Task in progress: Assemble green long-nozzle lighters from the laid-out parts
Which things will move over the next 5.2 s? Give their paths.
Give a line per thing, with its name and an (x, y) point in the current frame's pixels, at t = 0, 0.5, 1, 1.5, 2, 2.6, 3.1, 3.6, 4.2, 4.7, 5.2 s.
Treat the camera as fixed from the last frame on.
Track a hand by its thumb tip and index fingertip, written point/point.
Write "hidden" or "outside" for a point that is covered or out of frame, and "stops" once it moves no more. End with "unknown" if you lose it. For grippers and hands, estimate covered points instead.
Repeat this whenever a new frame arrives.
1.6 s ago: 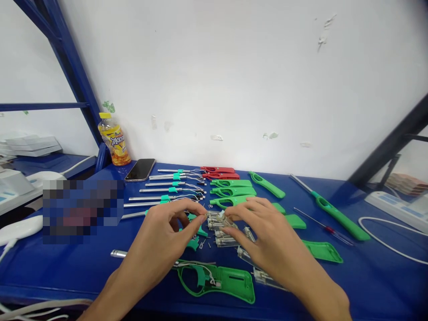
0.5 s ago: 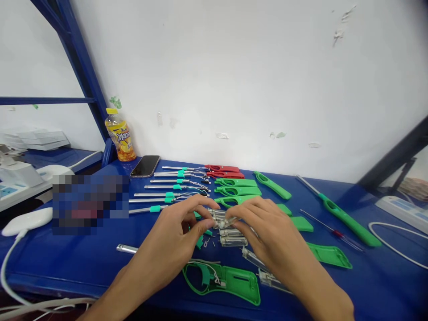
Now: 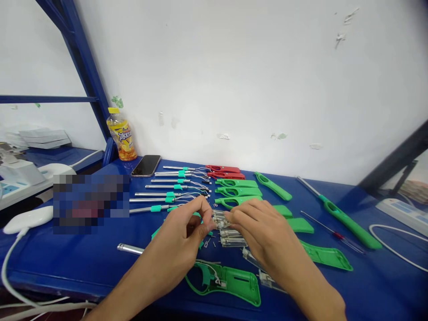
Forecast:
clear plastic fuel tank: (227, 221) (225, 221) (259, 216) (244, 255) (239, 268) stops
left hand: (215, 219)/(205, 231) (216, 217)/(190, 232) (209, 245)/(218, 239) (209, 257)/(225, 259) (199, 252)/(221, 258) (206, 252)/(225, 257) (206, 256)/(225, 262) (214, 252)/(218, 262) (215, 255)/(222, 265) (213, 262)/(221, 270) (211, 256)/(224, 253)
right hand: (234, 220)/(228, 226) (241, 221)/(220, 224) (254, 220)/(252, 214) (252, 265)/(241, 243) (246, 271)/(237, 260) (244, 275)/(235, 262) (243, 277)/(233, 260) (245, 272)/(233, 258) (243, 275)/(235, 260) stops

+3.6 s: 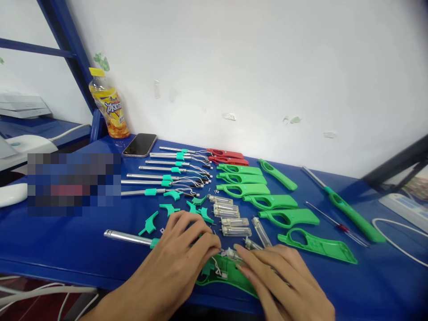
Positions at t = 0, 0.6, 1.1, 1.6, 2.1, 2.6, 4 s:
left hand: (215, 243)/(219, 252) (217, 247)/(223, 256) (214, 253)/(222, 261) (212, 249)/(226, 245) (188, 263)/(204, 254) (205, 281)/(215, 260) (199, 264)/(214, 254)
right hand: (247, 263)/(235, 249) (245, 266)/(238, 252) (245, 267)/(235, 252) (246, 267)/(237, 253) (246, 263)/(235, 251) (244, 267)/(235, 254) (237, 266)/(226, 252)

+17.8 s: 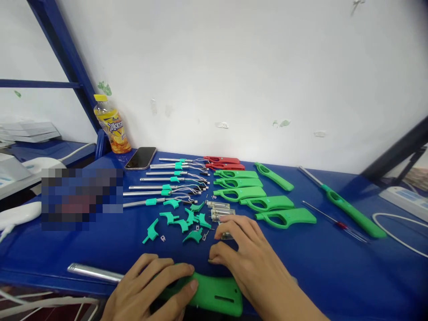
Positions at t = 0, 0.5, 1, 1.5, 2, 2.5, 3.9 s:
green lighter body with long metal nozzle: (189, 290) (188, 260) stops
green lighter cover shell: (204, 292) (204, 258) stops
tiny metal screw: (209, 260) (226, 248) (231, 247) (232, 242) (232, 240) (238, 240) (230, 247)
left hand: (166, 286)/(195, 285) (179, 273)/(203, 256) stops
right hand: (213, 248)/(215, 257) (232, 237)/(230, 247) (238, 238)/(233, 248) (238, 238)/(232, 243) (239, 241)/(234, 242) (243, 240)/(241, 248) (236, 242)/(233, 246)

